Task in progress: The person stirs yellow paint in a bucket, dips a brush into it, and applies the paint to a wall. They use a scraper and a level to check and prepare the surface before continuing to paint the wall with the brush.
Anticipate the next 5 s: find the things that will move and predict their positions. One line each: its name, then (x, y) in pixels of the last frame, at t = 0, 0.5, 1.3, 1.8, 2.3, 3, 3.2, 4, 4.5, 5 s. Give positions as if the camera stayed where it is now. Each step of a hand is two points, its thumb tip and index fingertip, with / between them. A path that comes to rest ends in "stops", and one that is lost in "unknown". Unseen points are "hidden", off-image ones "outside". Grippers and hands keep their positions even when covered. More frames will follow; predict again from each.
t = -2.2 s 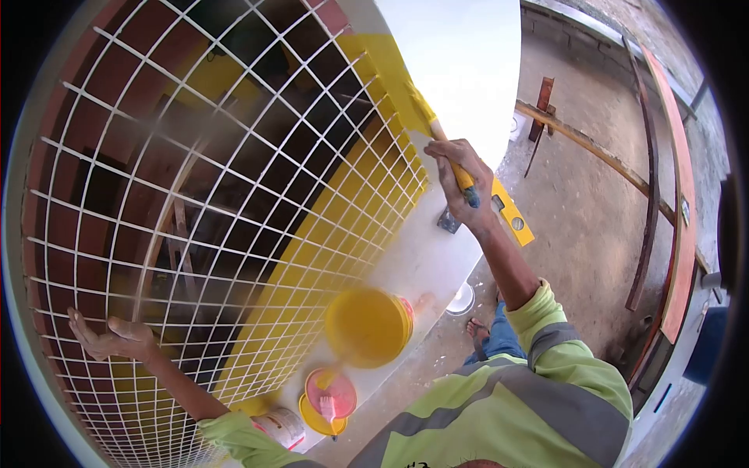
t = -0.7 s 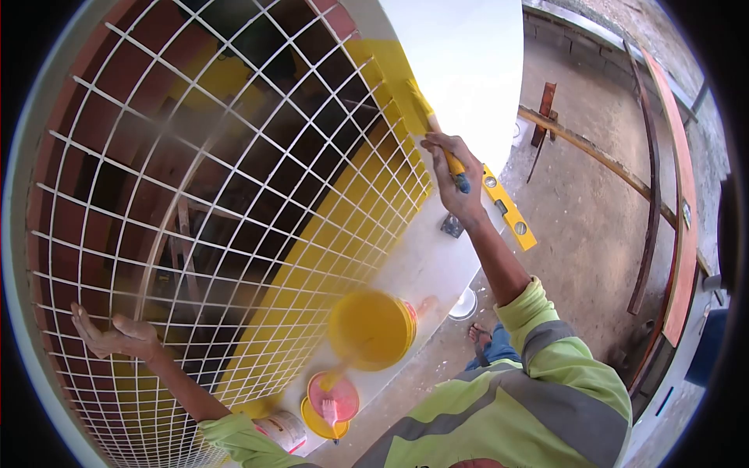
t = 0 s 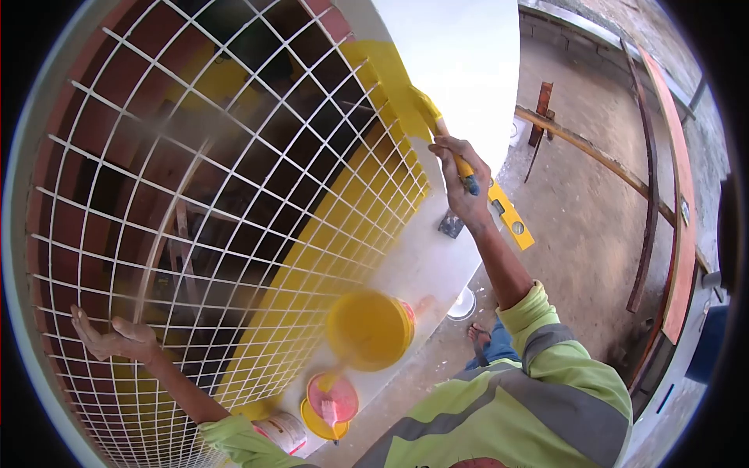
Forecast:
yellow paintbrush with dark-tipped handle: (446, 140) (434, 150) (381, 130) (398, 146) (405, 151) (402, 137) (407, 148) (411, 138) (410, 145) (399, 132)
left hand: (110, 321)/(80, 309) (111, 320)/(81, 310) (112, 319)/(80, 311) (108, 305)/(94, 303) (109, 309)/(100, 299) (120, 320)/(79, 312) (125, 319)/(83, 313) unknown
right hand: (442, 155)/(436, 145) (434, 163)/(427, 152) (393, 164)/(374, 149) (402, 171)/(392, 161) (410, 177)/(398, 167) (406, 153)/(399, 144) (411, 156)/(407, 151) (412, 144)/(410, 142) (411, 150)/(408, 148) (401, 144)/(397, 143)

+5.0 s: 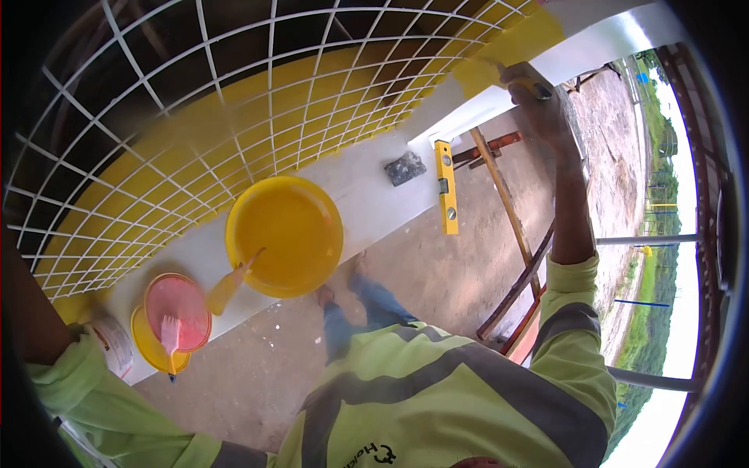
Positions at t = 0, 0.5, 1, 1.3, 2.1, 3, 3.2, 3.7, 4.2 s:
yellow paintbrush with dark-tipped handle: (515, 78) (592, 63) (582, 74) (501, 102) (553, 91) (522, 220) (514, 205) (467, 217) (443, 235)
right hand: (507, 86)/(500, 81) (582, 73)/(574, 64) (577, 82)/(572, 72) (495, 125)/(496, 108) (551, 105)/(550, 96) (516, 235)/(519, 222) (512, 234)/(510, 206) (469, 236)/(469, 227) (450, 251)/(437, 235)

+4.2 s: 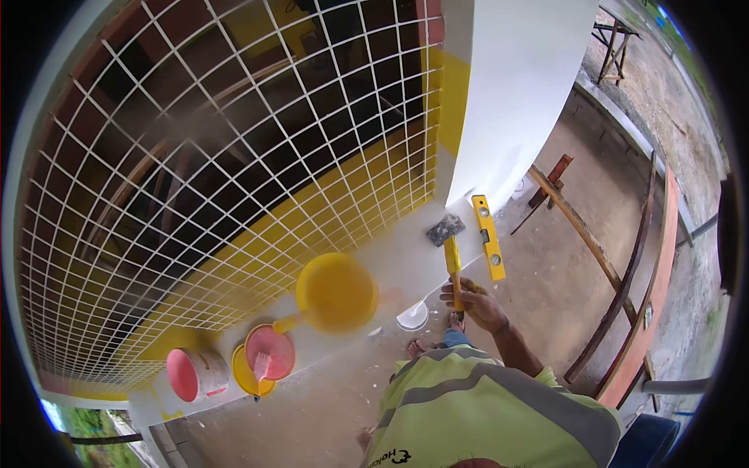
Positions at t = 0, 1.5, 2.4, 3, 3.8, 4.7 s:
yellow paintbrush with dark-tipped handle: (455, 278) (402, 222) (446, 168) (445, 150) (445, 141) (449, 129)
left hand: (362, 418)/(370, 419) (450, 423)/(452, 421) (443, 421)/(448, 418) stops
right hand: (461, 291)/(453, 280) (414, 232)/(405, 221) (442, 170)/(440, 166) (442, 152)/(442, 149) (440, 141)/(441, 141) (445, 131)/(445, 129)

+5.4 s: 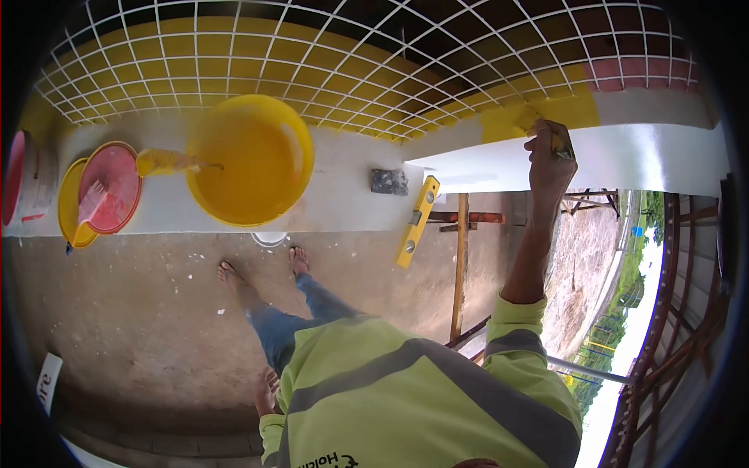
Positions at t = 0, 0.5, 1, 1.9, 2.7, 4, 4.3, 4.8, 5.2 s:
yellow paintbrush with dark-tipped handle: (543, 130) (558, 129) (562, 129) (602, 132) (608, 121) (597, 127) (596, 127) (597, 141) (595, 135)
left hand: (265, 368)/(270, 366) (263, 367)/(267, 364) (264, 371)/(268, 366) (263, 366)/(268, 363) (265, 368)/(270, 366) (264, 339)/(267, 337) stops
right hand: (542, 126)/(537, 124) (563, 126)/(556, 122) (564, 131)/(557, 125) (607, 131)/(597, 123) (615, 112)/(606, 110) (596, 125)/(596, 121) (595, 126)/(595, 122) (595, 142)/(592, 137) (592, 140)/(593, 135)

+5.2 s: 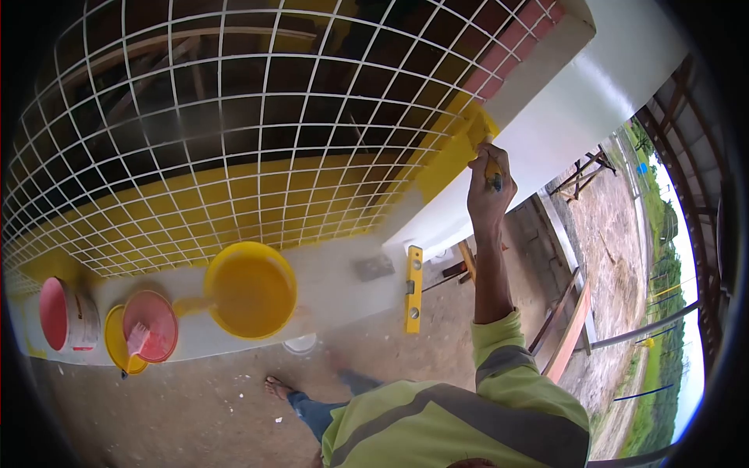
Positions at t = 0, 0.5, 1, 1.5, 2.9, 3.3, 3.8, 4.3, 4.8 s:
yellow paintbrush with dark-tipped handle: (485, 150) (485, 157) (464, 241) (410, 278) (398, 242) (406, 233) (411, 244) (412, 227) (394, 242)
left hand: (313, 426)/(317, 424) (311, 433)/(315, 432) (303, 438)/(307, 436) (282, 441)/(286, 440) (314, 436)/(316, 433) stops
right hand: (483, 156)/(483, 151) (484, 163)/(482, 156) (465, 250)/(463, 239) (409, 291)/(407, 278) (405, 261)/(399, 254) (411, 253)/(403, 246) (413, 258)/(405, 249) (415, 251)/(408, 241) (395, 259)/(390, 254)

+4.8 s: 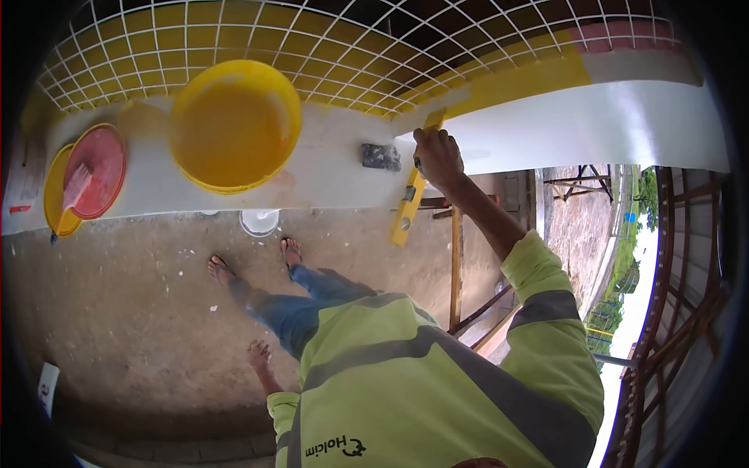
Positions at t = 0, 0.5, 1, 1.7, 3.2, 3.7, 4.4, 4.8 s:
yellow paintbrush with dark-tipped handle: (428, 132) (405, 146) (409, 139) (396, 142) (393, 144) (438, 164) (433, 347) (417, 347)
left hand: (252, 341)/(254, 337) (254, 345)/(257, 343) (254, 350)/(256, 347) (255, 357)/(258, 353) (257, 362)/(261, 359) (243, 349)/(253, 350) (381, 142)/(393, 123) (379, 149)/(391, 137)
right hand: (421, 152)/(419, 143) (402, 159)/(401, 150) (399, 159)/(395, 147) (387, 158)/(384, 150) (395, 161)/(387, 149) (432, 177)/(433, 162) (425, 345)/(428, 344) (412, 346)/(412, 348)

